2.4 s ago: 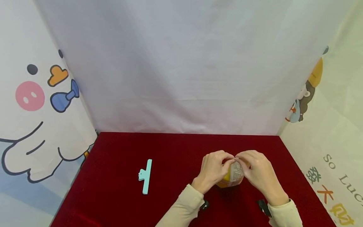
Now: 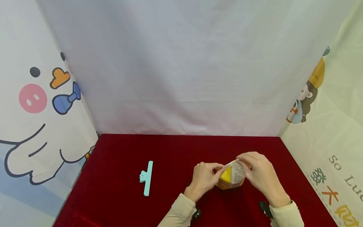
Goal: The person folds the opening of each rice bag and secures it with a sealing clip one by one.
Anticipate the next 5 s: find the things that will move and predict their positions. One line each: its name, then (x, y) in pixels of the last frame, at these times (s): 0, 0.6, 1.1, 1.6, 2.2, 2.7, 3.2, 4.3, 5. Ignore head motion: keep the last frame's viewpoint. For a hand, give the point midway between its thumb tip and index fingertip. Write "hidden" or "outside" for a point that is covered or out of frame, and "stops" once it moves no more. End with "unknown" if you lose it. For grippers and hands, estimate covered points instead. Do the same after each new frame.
left hand: (221, 165) (224, 162) (227, 160) (228, 161) (223, 164) (221, 163) (216, 163) (208, 165) (202, 164)

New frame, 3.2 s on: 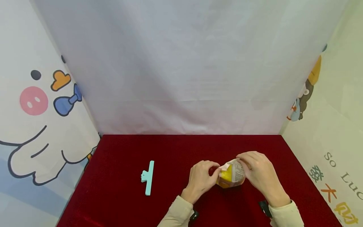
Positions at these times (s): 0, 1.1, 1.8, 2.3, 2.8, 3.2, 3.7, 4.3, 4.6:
left hand: (216, 164) (208, 165) (202, 165) (199, 165) (195, 163) (190, 164) (188, 165) (184, 165) (183, 166)

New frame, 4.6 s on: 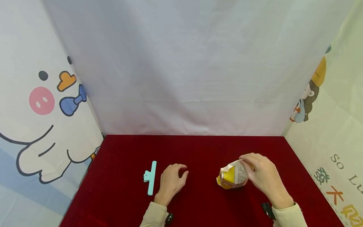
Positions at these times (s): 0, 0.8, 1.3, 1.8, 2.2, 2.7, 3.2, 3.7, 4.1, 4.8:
left hand: (185, 166) (181, 165) (177, 164) (170, 163) (164, 163) (160, 163) (154, 165) (148, 169) (148, 168) (152, 171)

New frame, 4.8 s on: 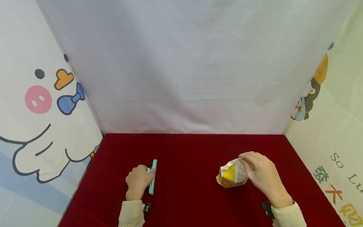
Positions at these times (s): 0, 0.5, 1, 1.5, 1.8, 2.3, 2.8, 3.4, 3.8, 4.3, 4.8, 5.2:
light teal sealing clip: (153, 176) (151, 175) (151, 170) (152, 168) (153, 167) (160, 166) (175, 165) (186, 164) (192, 163) (200, 165) (204, 165) (208, 166)
left hand: (151, 169) (152, 169) (152, 163) (154, 161) (155, 159) (160, 159) (172, 159) (184, 159) (189, 158) (195, 160) (199, 161) (203, 162)

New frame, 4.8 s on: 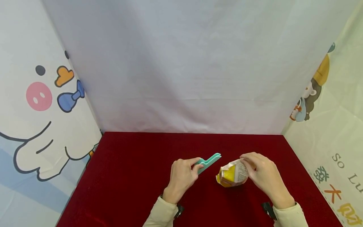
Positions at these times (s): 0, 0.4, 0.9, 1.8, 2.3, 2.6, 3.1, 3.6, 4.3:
light teal sealing clip: (206, 163) (211, 165) (216, 164) (220, 166) (221, 166) (221, 166) (222, 165) (222, 165) (226, 167)
left hand: (200, 160) (204, 161) (208, 161) (212, 162) (213, 162) (213, 162) (214, 161) (214, 161) (218, 163)

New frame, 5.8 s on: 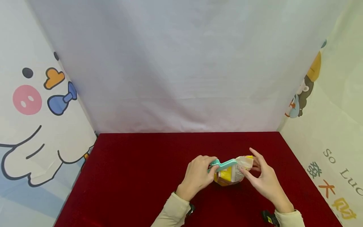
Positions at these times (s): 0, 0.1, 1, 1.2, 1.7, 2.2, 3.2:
light teal sealing clip: (222, 165) (223, 166) (224, 166) (224, 166) (227, 165) (229, 163) (232, 162)
left hand: (214, 161) (214, 161) (215, 162) (216, 161) (218, 161) (220, 160) (224, 159)
right hand: (239, 157) (238, 160) (233, 171) stops

